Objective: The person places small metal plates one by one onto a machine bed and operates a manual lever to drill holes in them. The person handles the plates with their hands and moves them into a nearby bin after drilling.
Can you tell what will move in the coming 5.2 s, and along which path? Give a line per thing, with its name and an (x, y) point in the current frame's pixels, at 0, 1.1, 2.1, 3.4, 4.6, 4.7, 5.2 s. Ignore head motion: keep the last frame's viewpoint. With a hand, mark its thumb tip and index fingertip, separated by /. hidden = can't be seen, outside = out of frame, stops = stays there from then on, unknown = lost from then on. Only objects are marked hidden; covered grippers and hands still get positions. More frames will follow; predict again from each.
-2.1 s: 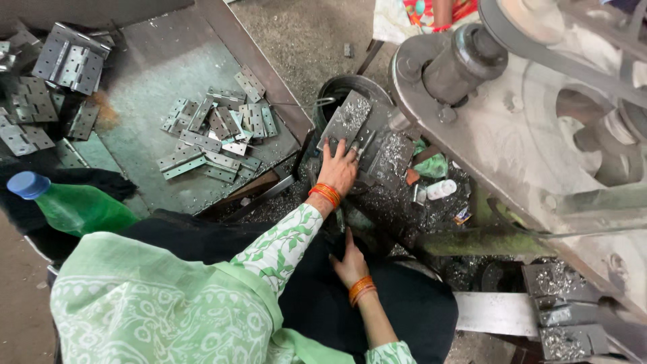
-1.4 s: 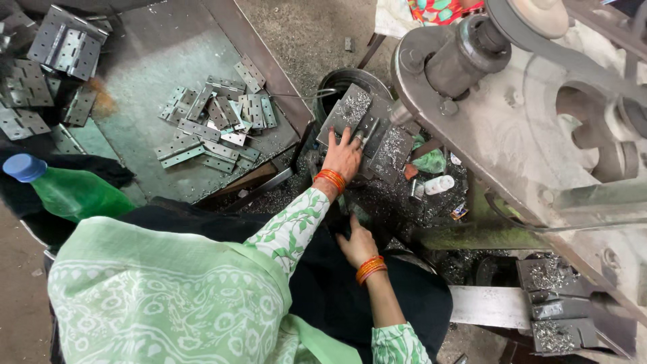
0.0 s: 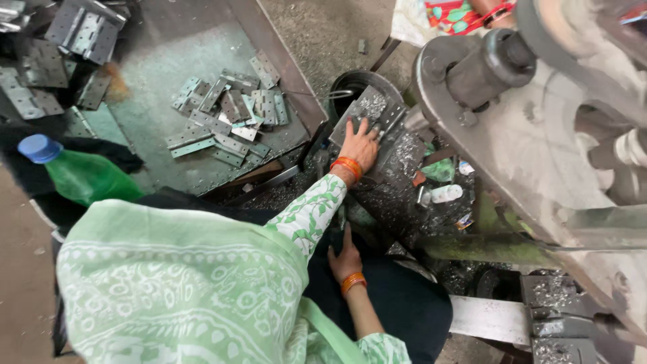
metal drill lever with black grip: (341, 220) (342, 207) (348, 214) (340, 217) (339, 220) stops
steel hinge plate: (189, 142) (194, 127) (389, 131) (392, 116) (393, 114) (390, 117) (390, 130)
left hand: (372, 145)/(372, 138) (207, 130)/(201, 127) (362, 171)/(359, 162) (362, 152)/(362, 147) (364, 151)/(372, 142) stops
right hand: (327, 249)/(347, 222) (338, 233)/(354, 206) (338, 238)/(355, 212) (329, 243)/(349, 217) (327, 247)/(348, 221) stops

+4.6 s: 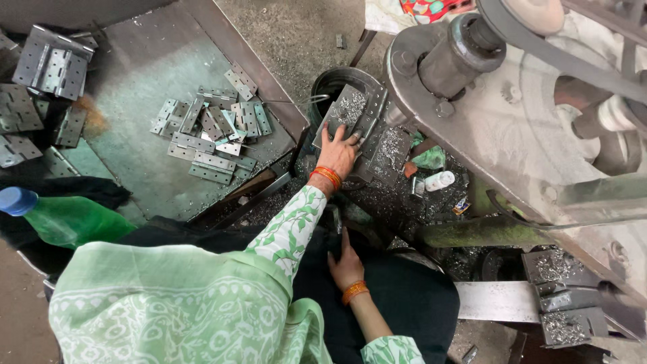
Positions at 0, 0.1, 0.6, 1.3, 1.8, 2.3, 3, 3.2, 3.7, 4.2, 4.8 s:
metal drill lever with black grip: (337, 224) (335, 225) (336, 229) (338, 231) (345, 213) (342, 217) (346, 214) (346, 214) (340, 221) stops
steel hinge plate: (371, 115) (369, 118) (369, 130) (374, 128) (359, 148) (344, 169) (359, 149) (358, 147) (363, 136) stops
left hand: (353, 152)/(360, 142) (352, 152)/(357, 144) (355, 149)/(359, 141) (358, 147)/(360, 136) (342, 178)/(343, 166) (339, 181)/(342, 169) (346, 158)/(347, 140) (347, 167)/(345, 157) (351, 159)/(351, 151) stops
right hand: (329, 252)/(347, 224) (328, 253)/(346, 224) (329, 257)/(346, 228) (327, 256)/(344, 228) (341, 235)/(356, 208) (346, 225)/(359, 207) (355, 183)/(353, 158) (354, 190)/(360, 165) (329, 245)/(348, 218) stops

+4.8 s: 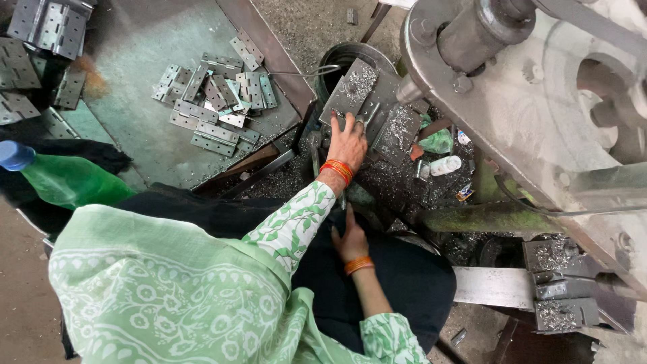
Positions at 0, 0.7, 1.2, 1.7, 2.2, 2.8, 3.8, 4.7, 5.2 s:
steel hinge plate: (371, 118) (370, 117) (378, 106) (377, 101) (335, 104) hidden hidden hidden hidden
steel hinge plate: (215, 139) (215, 139) (215, 139) (215, 139) (215, 139) (211, 136) (377, 119) (380, 105) (382, 108)
left hand: (357, 144)/(357, 135) (358, 139)/(359, 130) (363, 124)/(364, 117) (362, 128)/(364, 118) (332, 125)/(334, 109) (224, 136)/(232, 128) (355, 163)/(351, 141) (357, 146)/(357, 138) (356, 145)/(359, 131)
right hand: (332, 229)/(351, 202) (325, 234)/(343, 209) (331, 231)/(349, 205) (340, 219)/(354, 194) (335, 222)/(352, 194) (341, 218)/(355, 193) (340, 224)/(355, 201) (340, 227)/(356, 199) (330, 238)/(349, 212)

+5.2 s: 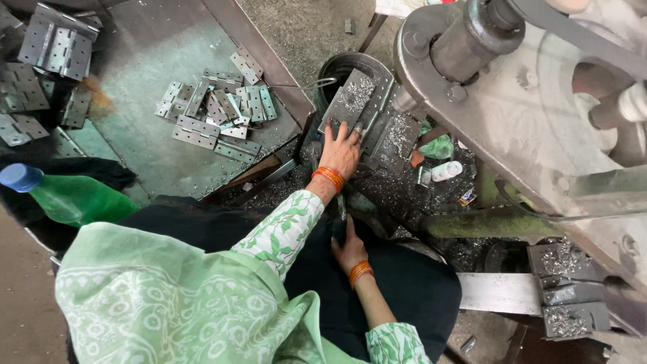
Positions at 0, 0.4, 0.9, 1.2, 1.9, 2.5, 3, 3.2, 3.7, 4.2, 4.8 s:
steel hinge plate: (375, 113) (378, 100) (369, 116) (372, 115) (375, 106) (376, 107) (358, 156) (358, 157) (381, 153) (366, 141) (361, 129)
left hand: (354, 150)/(357, 136) (359, 140)/(360, 131) (359, 135)/(360, 123) (357, 140)/(359, 128) (360, 131)/(364, 119) (362, 131)/(363, 121) (338, 180)/(341, 168) (341, 176)/(344, 166) (357, 146)/(356, 135) (353, 161)/(355, 145) (349, 151)/(350, 141)
right hand: (332, 243)/(350, 217) (333, 237)/(350, 210) (339, 236)/(354, 208) (333, 242)/(351, 213) (342, 230)/(356, 204) (334, 235)/(351, 208) (342, 229)/(357, 204) (340, 231)/(357, 205) (391, 164)/(402, 153) (361, 176)/(365, 159) (328, 238)/(345, 214)

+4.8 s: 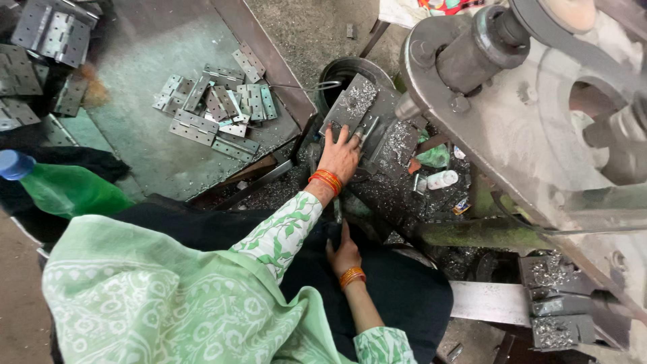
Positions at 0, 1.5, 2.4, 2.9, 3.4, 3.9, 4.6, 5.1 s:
metal drill lever with black grip: (338, 217) (341, 210) (338, 215) (341, 203) (340, 205) (344, 206) (349, 207) (342, 213)
steel hinge plate: (368, 133) (378, 119) (382, 108) hidden hidden hidden hidden hidden
steel hinge plate: (236, 147) (236, 147) (236, 147) (236, 147) (218, 156) (220, 146) (382, 130) (379, 118)
steel hinge plate: (194, 127) (194, 127) (194, 127) (194, 127) (173, 134) (184, 144) stops
left hand: (354, 155)/(355, 144) (361, 138)/(362, 131) (366, 135)/(366, 127) (248, 157)/(246, 142) (219, 155)/(219, 149) (218, 146)/(217, 126) (352, 162)/(352, 150) (354, 159)/(355, 149)
right hand: (328, 240)/(346, 217) (333, 238)/(351, 210) (328, 238)/(345, 211) (341, 231)/(357, 204) (341, 231)/(357, 202) (340, 231)/(357, 203) (341, 233)/(356, 207) (332, 245)/(351, 217)

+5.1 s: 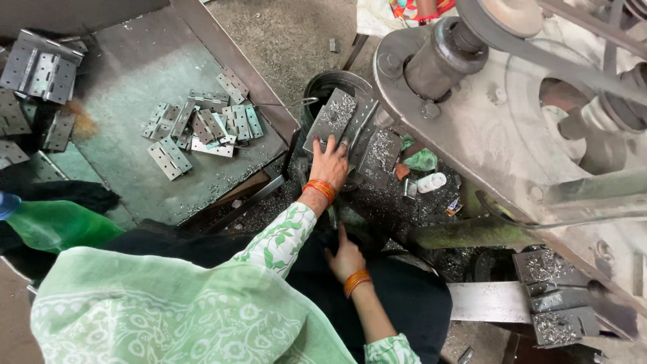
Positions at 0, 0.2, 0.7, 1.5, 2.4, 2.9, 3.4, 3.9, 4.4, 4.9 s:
metal drill lever with black grip: (333, 219) (335, 222) (332, 229) (339, 214) (334, 225) (336, 228) (336, 240) (339, 212) (334, 229) (332, 228)
steel hinge plate: (359, 123) (366, 122) (363, 120) (365, 118) (349, 168) (346, 181) (366, 175) (355, 154) (354, 153) (354, 149)
left hand: (341, 165)/(342, 155) (341, 167)/(341, 159) (345, 153)/(348, 144) (349, 144)/(351, 137) (324, 191)/(328, 178) (333, 184)/(335, 172) (337, 164)/(338, 149) (339, 174)/(340, 164) stops
right hand: (327, 251)/(343, 222) (327, 253)/(346, 224) (323, 254)/(340, 226) (333, 239)/(349, 211) (329, 254)/(345, 223) (333, 240)/(345, 224) (378, 192)/(386, 180) (340, 219)/(351, 197) (327, 257)/(346, 227) (324, 260)/(342, 232)

